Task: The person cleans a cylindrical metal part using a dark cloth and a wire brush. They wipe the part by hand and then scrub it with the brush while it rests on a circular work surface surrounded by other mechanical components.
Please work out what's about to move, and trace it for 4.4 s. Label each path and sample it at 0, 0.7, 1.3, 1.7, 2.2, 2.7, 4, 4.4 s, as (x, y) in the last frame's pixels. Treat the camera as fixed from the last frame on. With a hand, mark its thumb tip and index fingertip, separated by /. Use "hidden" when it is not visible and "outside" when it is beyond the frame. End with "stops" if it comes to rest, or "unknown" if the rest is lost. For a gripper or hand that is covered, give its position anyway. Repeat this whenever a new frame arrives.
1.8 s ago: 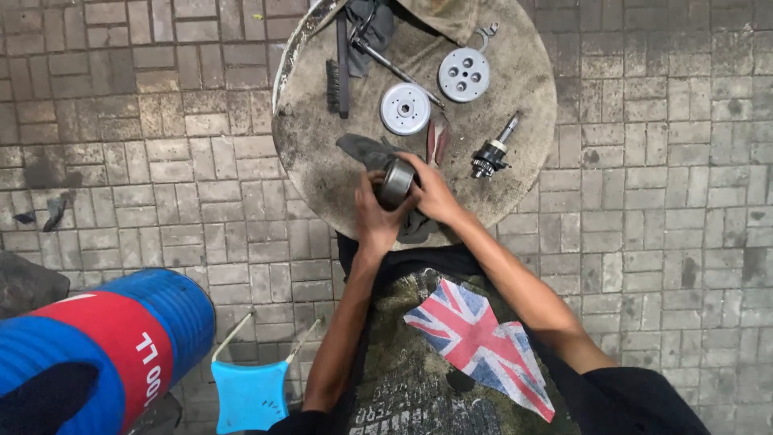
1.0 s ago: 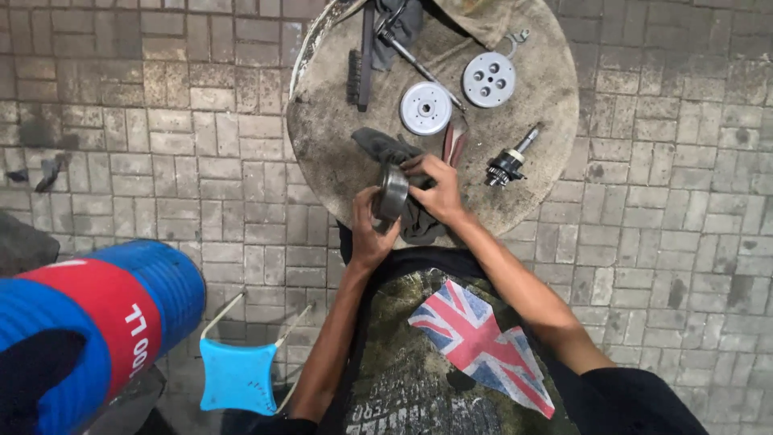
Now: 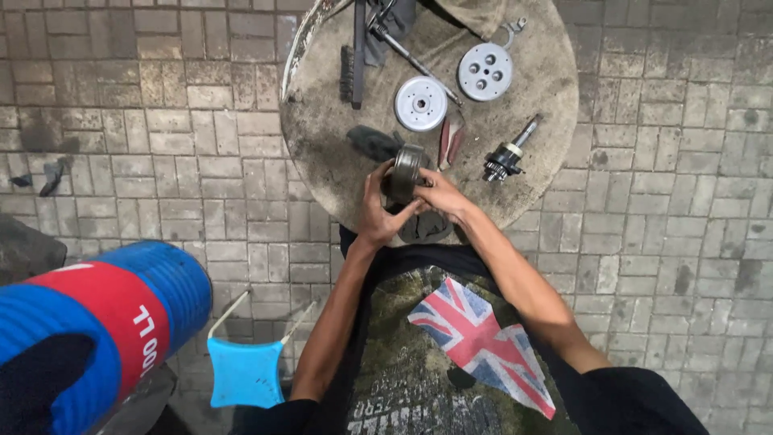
cylindrical metal part: (405, 175) (386, 194) (394, 181) (395, 178) (403, 172) (408, 170) stops
dark wire brush: (356, 54) (356, 54) (355, 59) (368, 51) (397, 142) (438, 174) (420, 174) (431, 179)
left hand: (418, 201)/(389, 158) (399, 200)/(377, 177) (407, 193)/(384, 161) (412, 192)/(388, 156) (408, 179)/(397, 152) (414, 190)/(410, 156) (411, 194)/(413, 155) (410, 198)/(415, 155)
right hand: (406, 187)/(402, 176) (366, 100)/(371, 92) (358, 39)/(359, 39) (390, 35)/(376, 34) (404, 134)/(419, 139) (439, 165)/(457, 168) (430, 165)/(443, 171) (438, 167)/(453, 173)

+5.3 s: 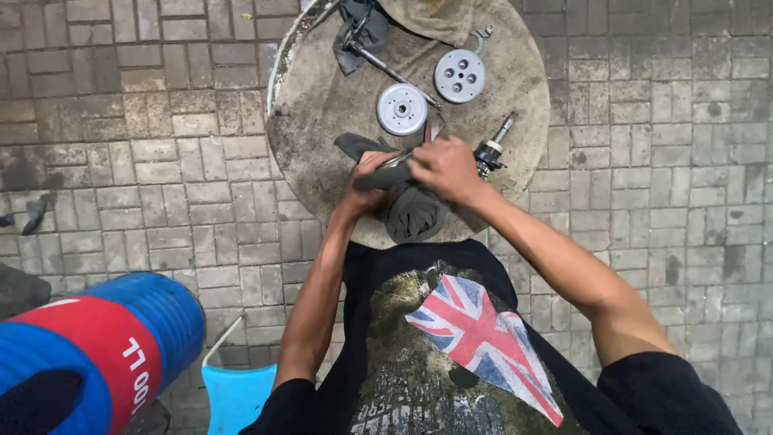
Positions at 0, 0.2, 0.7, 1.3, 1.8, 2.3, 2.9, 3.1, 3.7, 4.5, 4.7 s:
dark wire brush: (403, 172) (433, 126) (422, 156) (424, 180) (413, 182) (397, 161) (400, 160) (412, 186) (392, 181) (386, 155) (410, 193)
left hand: (393, 189)/(398, 156) (389, 192)/(400, 164) (382, 189)/(388, 162) (355, 139)/(383, 152) (370, 144)/(369, 136) (349, 141)/(361, 146) (353, 141)/(372, 150) (355, 136)/(381, 153) (359, 136)/(378, 149) (365, 131)/(375, 136) (361, 134)/(387, 151)
right hand: (409, 165)/(421, 169) (441, 134)/(433, 146) (392, 180)/(417, 185) (441, 200)/(439, 179) (423, 205)/(431, 206) (403, 187)/(414, 177) (412, 189)/(414, 147) (424, 214)/(413, 189) (399, 196)/(393, 163) (389, 176)/(378, 142) (415, 218)/(409, 183)

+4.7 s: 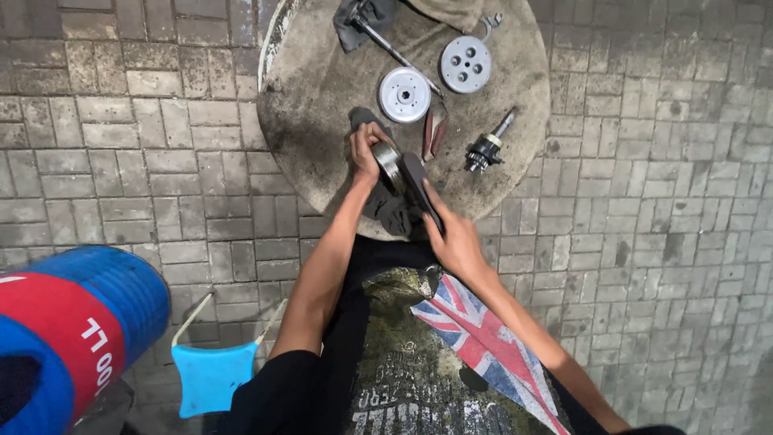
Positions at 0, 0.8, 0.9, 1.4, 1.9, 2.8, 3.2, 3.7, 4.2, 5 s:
dark wire brush: (422, 193) (402, 158) (409, 176) (397, 166) (401, 162) (398, 156) (423, 196) (421, 202) (424, 200) (396, 133)
left hand: (364, 122)/(388, 141) (363, 119)/(374, 127) (366, 121)/(382, 135) (359, 121)/(367, 126) (364, 120)/(374, 125) (362, 121)/(369, 124) (367, 124)/(388, 140) (369, 121)/(391, 141) (367, 120)/(392, 139) (370, 123)/(384, 127)
right hand: (425, 219)/(421, 183) (403, 187)/(402, 151) (412, 203)/(407, 167) (401, 191)/(393, 150) (404, 191)/(399, 154) (397, 180)/(392, 151) (428, 218)/(426, 183) (423, 228)/(420, 194) (429, 225)/(425, 190) (393, 161)/(392, 126)

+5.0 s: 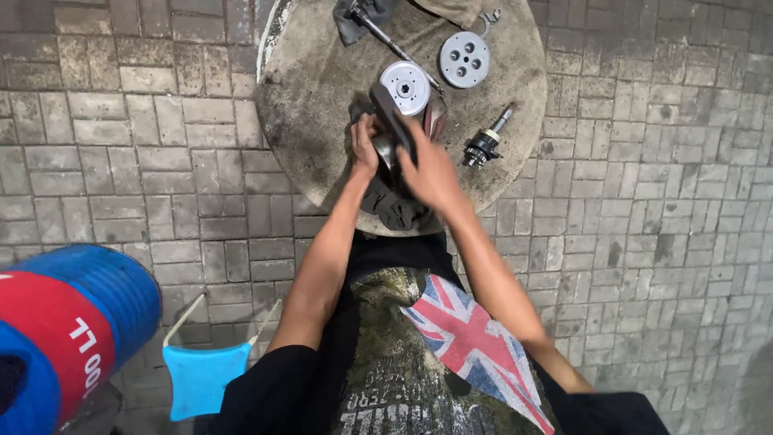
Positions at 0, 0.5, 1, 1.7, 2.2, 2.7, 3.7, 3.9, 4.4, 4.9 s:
dark wire brush: (395, 123) (397, 144) (400, 149) (405, 167) (405, 153) (400, 141) (388, 131) (418, 188) stops
left hand: (367, 117)/(381, 122) (365, 115)/(376, 124) (367, 113)/(379, 121) (364, 116)/(382, 131) (367, 112)/(377, 119) (368, 113)/(374, 118) (363, 117)/(371, 120) (373, 112)/(396, 136) stops
right hand: (392, 152)/(391, 117) (409, 170)/(402, 137) (408, 175)/(401, 142) (410, 188)/(407, 157) (407, 177)/(404, 147) (404, 168)/(401, 130) (398, 157)/(390, 118) (423, 213)/(418, 176) (421, 217)/(416, 180) (421, 210)/(419, 171)

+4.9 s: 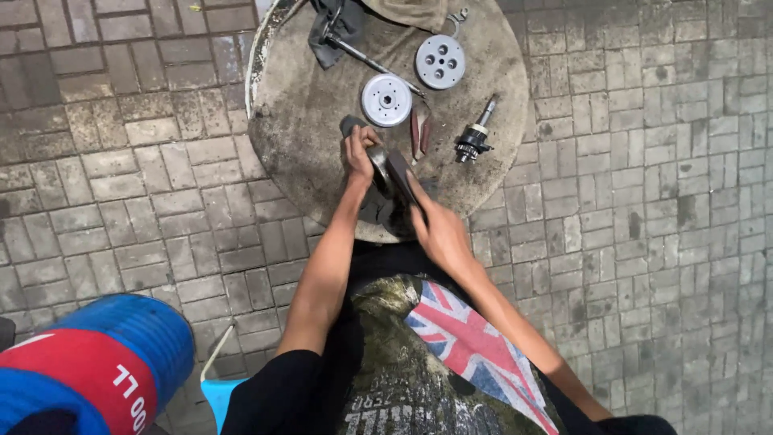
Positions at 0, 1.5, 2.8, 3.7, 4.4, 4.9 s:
dark wire brush: (405, 190) (375, 146) (403, 188) (429, 199) (409, 209) (396, 188)
left hand: (356, 122)/(380, 140) (345, 128)/(356, 130) (358, 123)/(380, 140) (360, 122)/(380, 139) (360, 116)/(379, 136) (368, 127)/(382, 146)
right hand: (414, 211)/(406, 174) (383, 171)/(372, 138) (413, 210)/(404, 175) (431, 214)/(436, 187) (411, 226)/(408, 196) (402, 212)/(396, 174)

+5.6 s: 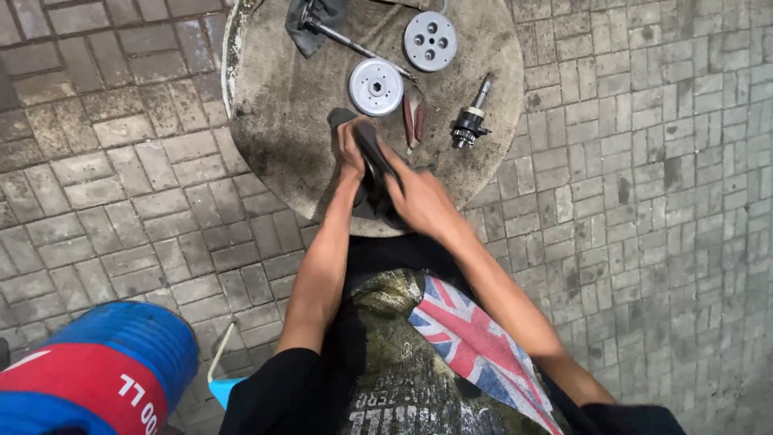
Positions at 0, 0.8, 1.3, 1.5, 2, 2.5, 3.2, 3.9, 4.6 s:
dark wire brush: (379, 160) (404, 169) (405, 170) (409, 191) (409, 198) (415, 206) (399, 153) (407, 176) (412, 191)
left hand: (354, 129)/(362, 130) (351, 112)/(365, 123) (351, 112)/(370, 130) (350, 111)/(366, 127) (352, 113)/(364, 122) (356, 111)/(376, 124) (349, 112)/(357, 111) (345, 113)/(354, 121) (354, 114)/(369, 123)
right hand: (388, 179)/(375, 144) (409, 197)/(406, 158) (405, 198)/(404, 163) (411, 211)/(412, 176) (412, 216)/(412, 182) (420, 232)/(414, 195) (395, 177)/(397, 137) (408, 197)/(409, 158) (415, 210)/(415, 173)

